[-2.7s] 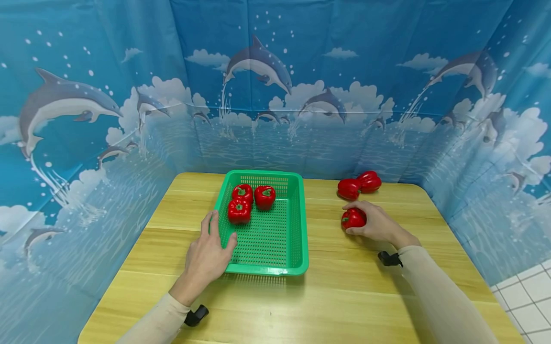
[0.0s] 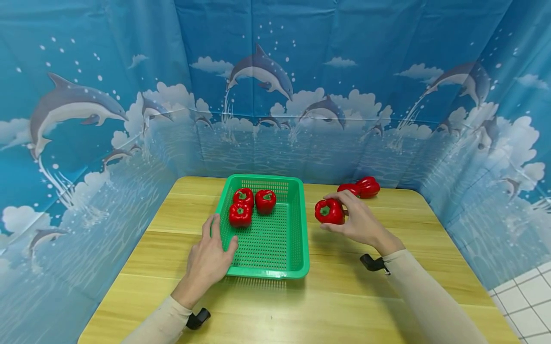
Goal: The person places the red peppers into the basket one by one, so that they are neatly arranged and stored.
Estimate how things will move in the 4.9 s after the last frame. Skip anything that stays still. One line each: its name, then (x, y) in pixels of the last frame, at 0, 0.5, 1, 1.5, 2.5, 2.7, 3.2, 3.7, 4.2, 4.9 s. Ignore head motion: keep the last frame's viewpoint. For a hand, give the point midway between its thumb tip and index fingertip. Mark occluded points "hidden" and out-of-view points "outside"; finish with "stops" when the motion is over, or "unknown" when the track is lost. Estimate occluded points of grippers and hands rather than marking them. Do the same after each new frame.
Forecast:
red bell pepper: (330, 211) (325, 209) (319, 206) (309, 202) (294, 197) (291, 196) (280, 194) (270, 196) (265, 199) (264, 204)
right hand: (332, 213) (328, 210) (322, 208) (312, 204) (298, 200) (294, 198) (282, 196) (272, 197) (267, 200) (266, 204)

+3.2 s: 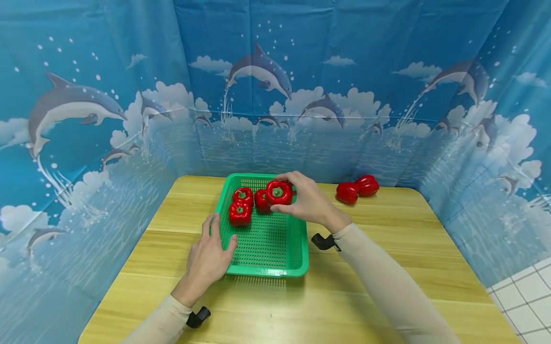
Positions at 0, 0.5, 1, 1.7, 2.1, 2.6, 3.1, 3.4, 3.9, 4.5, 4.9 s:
red bell pepper: (279, 193) (270, 195) (264, 198) (263, 203) (263, 208) (263, 212) stops
right hand: (281, 195) (271, 196) (266, 199) (266, 203) (267, 208) (267, 213) (269, 215) (271, 212) (277, 206) (307, 194) (326, 190)

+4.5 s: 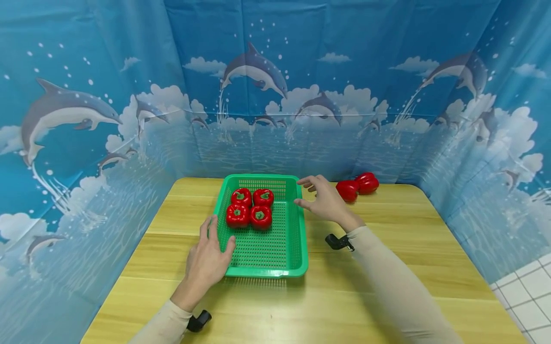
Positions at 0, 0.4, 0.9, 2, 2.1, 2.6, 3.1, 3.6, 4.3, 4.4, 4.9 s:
red bell pepper: (347, 190) (347, 190) (345, 189) (347, 190) (347, 190) (346, 192) (346, 192) (347, 191) (342, 195) (341, 196) (332, 199)
right hand: (305, 193) (324, 189) (344, 187) (355, 187) (357, 187) (357, 189) (358, 190) (360, 190) (355, 195) (354, 196) (346, 198)

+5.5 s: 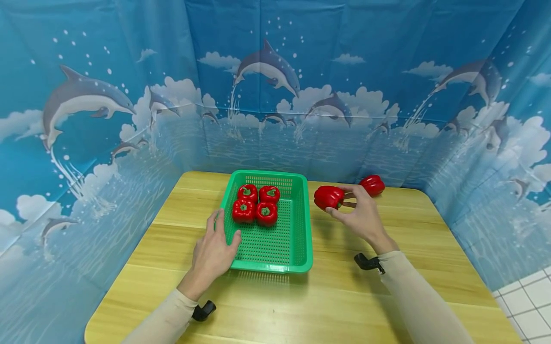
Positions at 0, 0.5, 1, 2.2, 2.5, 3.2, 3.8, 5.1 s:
red bell pepper: (329, 198) (317, 199) (306, 200) (277, 198) (273, 199) (258, 205) (247, 213) (250, 228)
right hand: (340, 198) (330, 200) (318, 202) (288, 198) (282, 200) (267, 203) (259, 213) (256, 230)

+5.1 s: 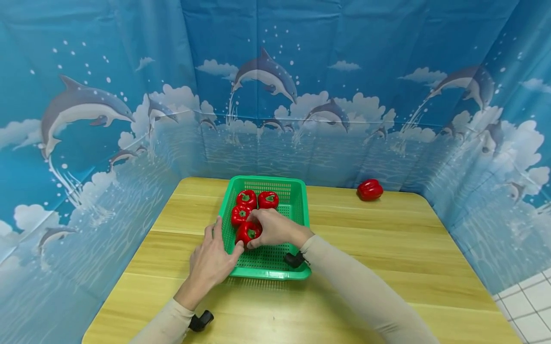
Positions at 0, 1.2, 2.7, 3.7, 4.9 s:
right hand: (255, 235) (256, 232) (308, 195) (361, 188) (366, 191)

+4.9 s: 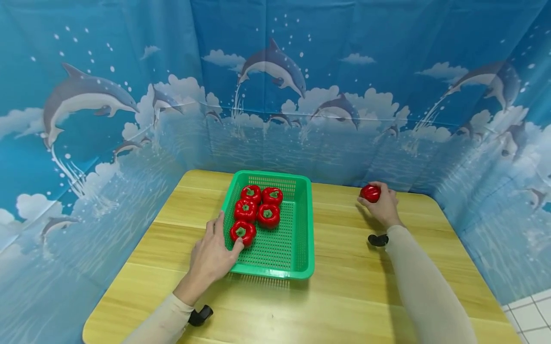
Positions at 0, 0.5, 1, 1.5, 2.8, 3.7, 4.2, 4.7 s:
red bell pepper: (371, 194) (371, 200) (371, 204) (372, 208) (370, 212) (358, 212) (348, 210) (341, 210)
right hand: (374, 191) (380, 192) (380, 197) (380, 201) (375, 204) (363, 205) (354, 205) (348, 205)

